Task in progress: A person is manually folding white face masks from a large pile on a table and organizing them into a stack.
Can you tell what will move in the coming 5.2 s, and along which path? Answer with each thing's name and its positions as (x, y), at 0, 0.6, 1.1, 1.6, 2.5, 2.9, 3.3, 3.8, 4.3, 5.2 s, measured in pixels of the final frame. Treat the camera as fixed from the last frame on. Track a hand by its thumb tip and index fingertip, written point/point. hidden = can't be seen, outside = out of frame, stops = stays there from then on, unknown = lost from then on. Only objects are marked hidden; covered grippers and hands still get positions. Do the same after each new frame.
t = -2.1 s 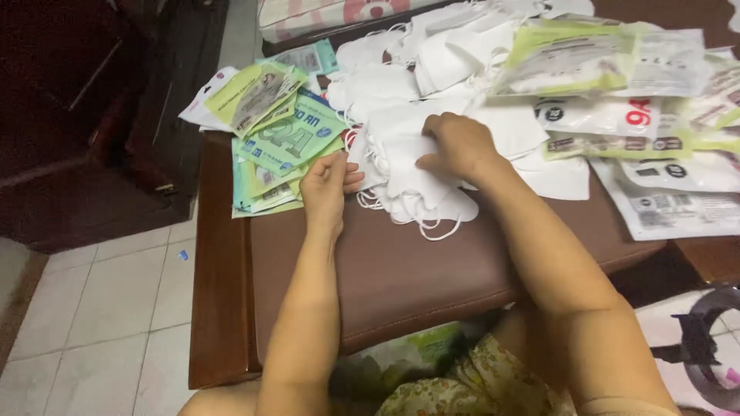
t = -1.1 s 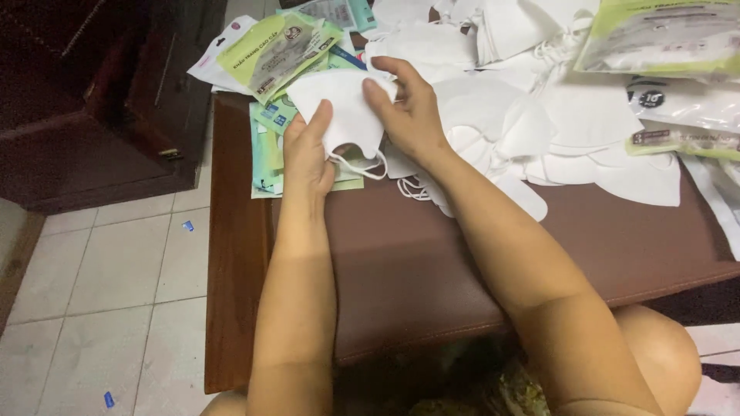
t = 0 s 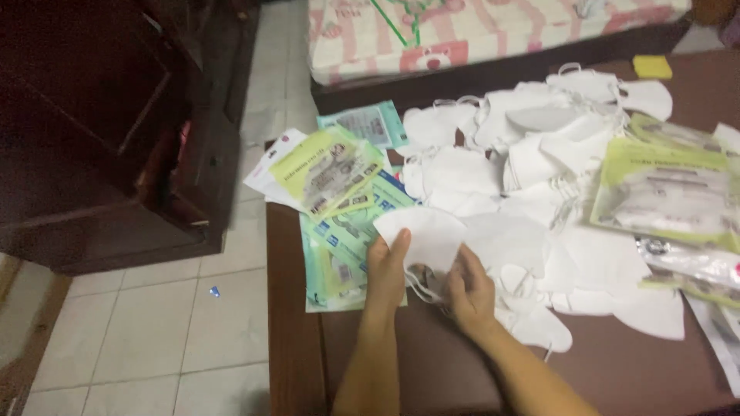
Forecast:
stack of white face masks: (421, 237) (420, 248) (431, 258) (416, 258) (420, 255) (420, 257) (422, 261) (419, 260) (427, 274) (430, 273)
white face mask: hidden (498, 251) (493, 232) (475, 250) hidden hidden hidden hidden hidden hidden
white face mask: hidden hidden hidden hidden (492, 241) (492, 241) (493, 237) (522, 210) (459, 253) hidden
left hand: (405, 224)/(409, 228) (412, 248)/(384, 227) (411, 256)/(412, 244) (406, 253)/(413, 242) (407, 259)/(413, 251) (404, 263)/(407, 248) (408, 267)/(410, 253) (403, 261)/(403, 248) (421, 264)/(420, 250) (398, 265)/(411, 259)
right hand: (457, 271)/(461, 244) (497, 261)/(533, 218) (510, 235)/(528, 214) (504, 241)/(508, 236) (522, 237)/(537, 235) (515, 259)/(538, 227) (515, 249)/(543, 214) (558, 229)/(577, 205) (493, 248)/(505, 221) (535, 225)/(549, 215)

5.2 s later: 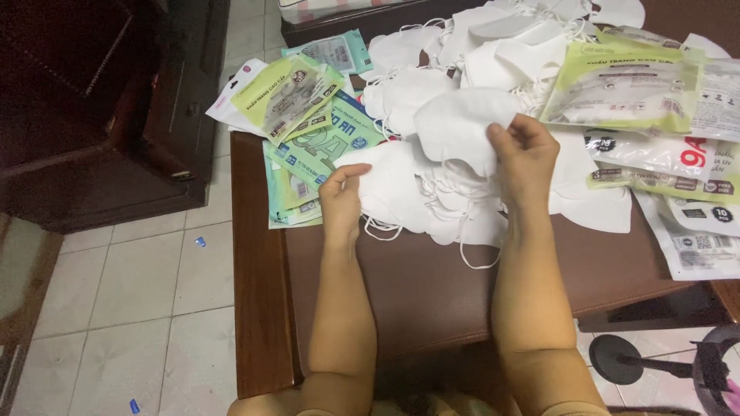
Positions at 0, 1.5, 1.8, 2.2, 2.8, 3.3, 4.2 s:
left hand: (354, 173)/(365, 165) (364, 176)/(364, 161) (361, 175)/(364, 162) (363, 176)/(366, 163) (361, 176)/(364, 163) (361, 175)/(364, 163) (353, 171)/(326, 146)
right hand: (488, 126)/(502, 115) (478, 155)/(500, 125) (480, 152)/(491, 129) (478, 154)/(492, 125) (492, 144)/(499, 120) (491, 137)/(492, 121) (464, 153)/(491, 122)

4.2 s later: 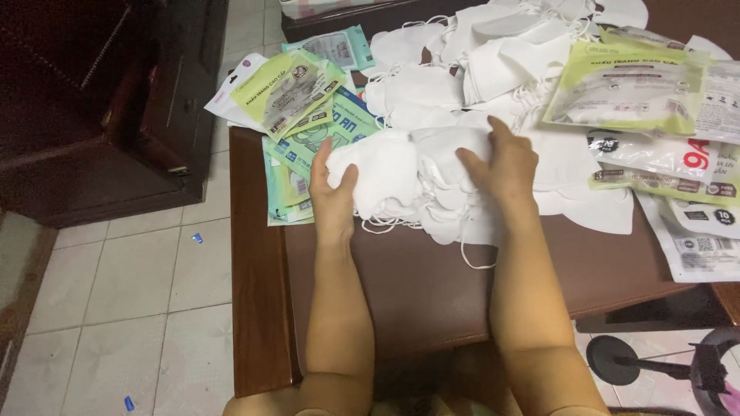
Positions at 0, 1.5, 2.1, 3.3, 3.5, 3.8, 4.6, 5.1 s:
stack of white face masks: (377, 173) (375, 169) (377, 166) (378, 183) (392, 183) (385, 171) (372, 165) (375, 167)
white face mask: hidden (442, 152) (441, 152) (419, 151) (397, 165) hidden hidden hidden
left hand: (352, 168)/(325, 142) (356, 165)/(342, 151) (353, 166)/(349, 155) (364, 156)/(368, 153) (373, 159)/(374, 154) (356, 160)/(354, 151) (345, 165)/(327, 141) (347, 162)/(342, 148)
right hand: (464, 152)/(491, 121) (465, 134)/(480, 115) (461, 156)/(465, 136) (459, 131)/(465, 126) (434, 146)/(440, 141) (499, 120)/(496, 116) (470, 145)/(495, 122) (465, 158)/(490, 123)

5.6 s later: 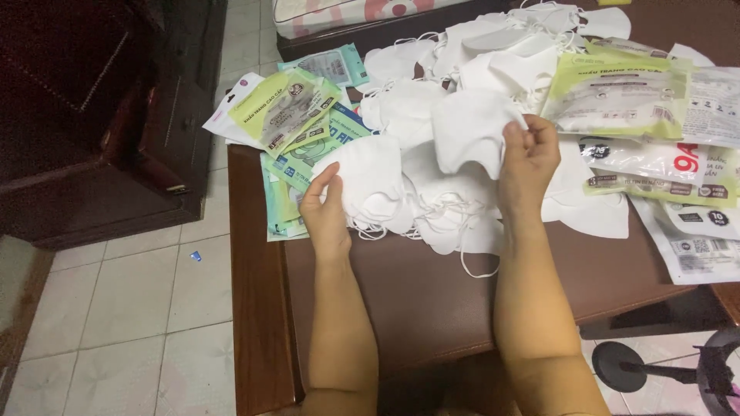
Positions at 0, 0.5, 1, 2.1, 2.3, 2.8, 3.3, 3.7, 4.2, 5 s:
stack of white face masks: (364, 179) (380, 183) (375, 180) (396, 187) (402, 187) (400, 192) (398, 195) (408, 197) (405, 206) (404, 184)
white face mask: hidden hidden (442, 168) (416, 177) hidden hidden hidden hidden hidden hidden
left hand: (334, 177)/(333, 166) (361, 175)/(350, 164) (347, 179)/(342, 166) (377, 174)/(375, 175) (368, 174)/(371, 175) (369, 172)/(378, 169) (365, 172)/(377, 169) (370, 176)/(383, 169) (391, 179)/(388, 175) (360, 162)/(375, 165)
right hand: (513, 126)/(522, 119) (447, 151)/(468, 130) (467, 168)/(477, 141) (455, 145)/(463, 140) (440, 152)/(445, 143) (420, 166)/(424, 159) (407, 176)/(410, 165) (418, 170)/(422, 153) (403, 191)/(407, 168) (427, 169)/(435, 152)

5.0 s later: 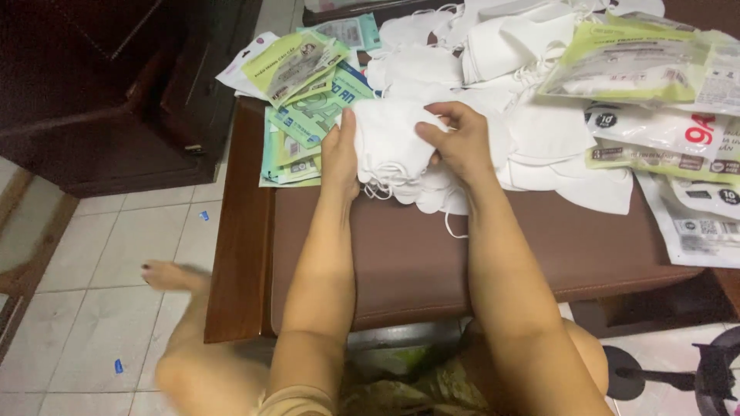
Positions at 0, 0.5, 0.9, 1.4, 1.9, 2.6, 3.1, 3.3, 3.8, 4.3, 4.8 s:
stack of white face masks: (393, 139) (353, 134) (327, 126) (349, 140) (351, 148) (343, 155) (342, 172) (336, 166) (352, 181) (337, 146) (334, 141)
white face mask: hidden (432, 136) (415, 139) (436, 80) hidden hidden hidden hidden hidden hidden hidden
left hand: (348, 107)/(366, 116) (330, 118)/(325, 113) (301, 124)/(243, 95) (316, 136)/(319, 120) (327, 135)/(309, 109) (288, 146)/(329, 115) (347, 193)/(344, 148) (342, 177)/(325, 160) (365, 202)/(363, 153) (341, 155)/(331, 118) (325, 132)/(345, 120)
right hand: (418, 125)/(429, 110) (444, 131)/(471, 107) (395, 154)/(410, 113) (454, 100)/(472, 93) (429, 129)/(423, 87) (365, 182)/(365, 157) (361, 190)/(356, 173) (362, 175)/(355, 161) (357, 194)/(365, 186) (378, 163)/(375, 128) (374, 160)/(367, 134)

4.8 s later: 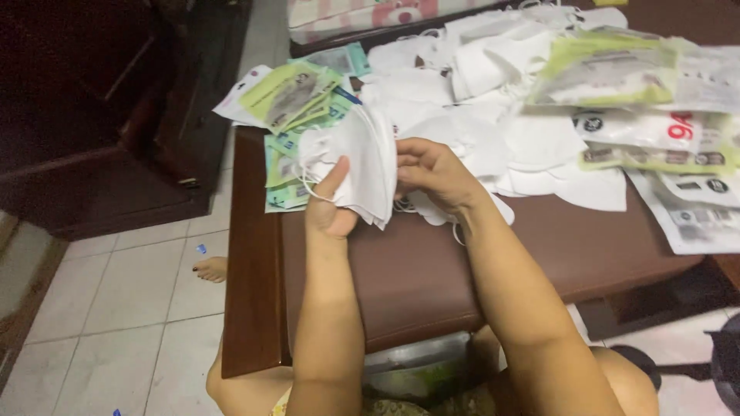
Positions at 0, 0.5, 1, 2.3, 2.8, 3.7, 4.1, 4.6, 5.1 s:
right hand: (394, 175)/(383, 151) (413, 146)/(396, 130) (406, 154)/(405, 112) (393, 173)/(386, 143) (390, 168)/(382, 141) (395, 165)/(382, 141) (400, 150)/(392, 131) (397, 156)/(392, 130) (393, 150)/(396, 100)

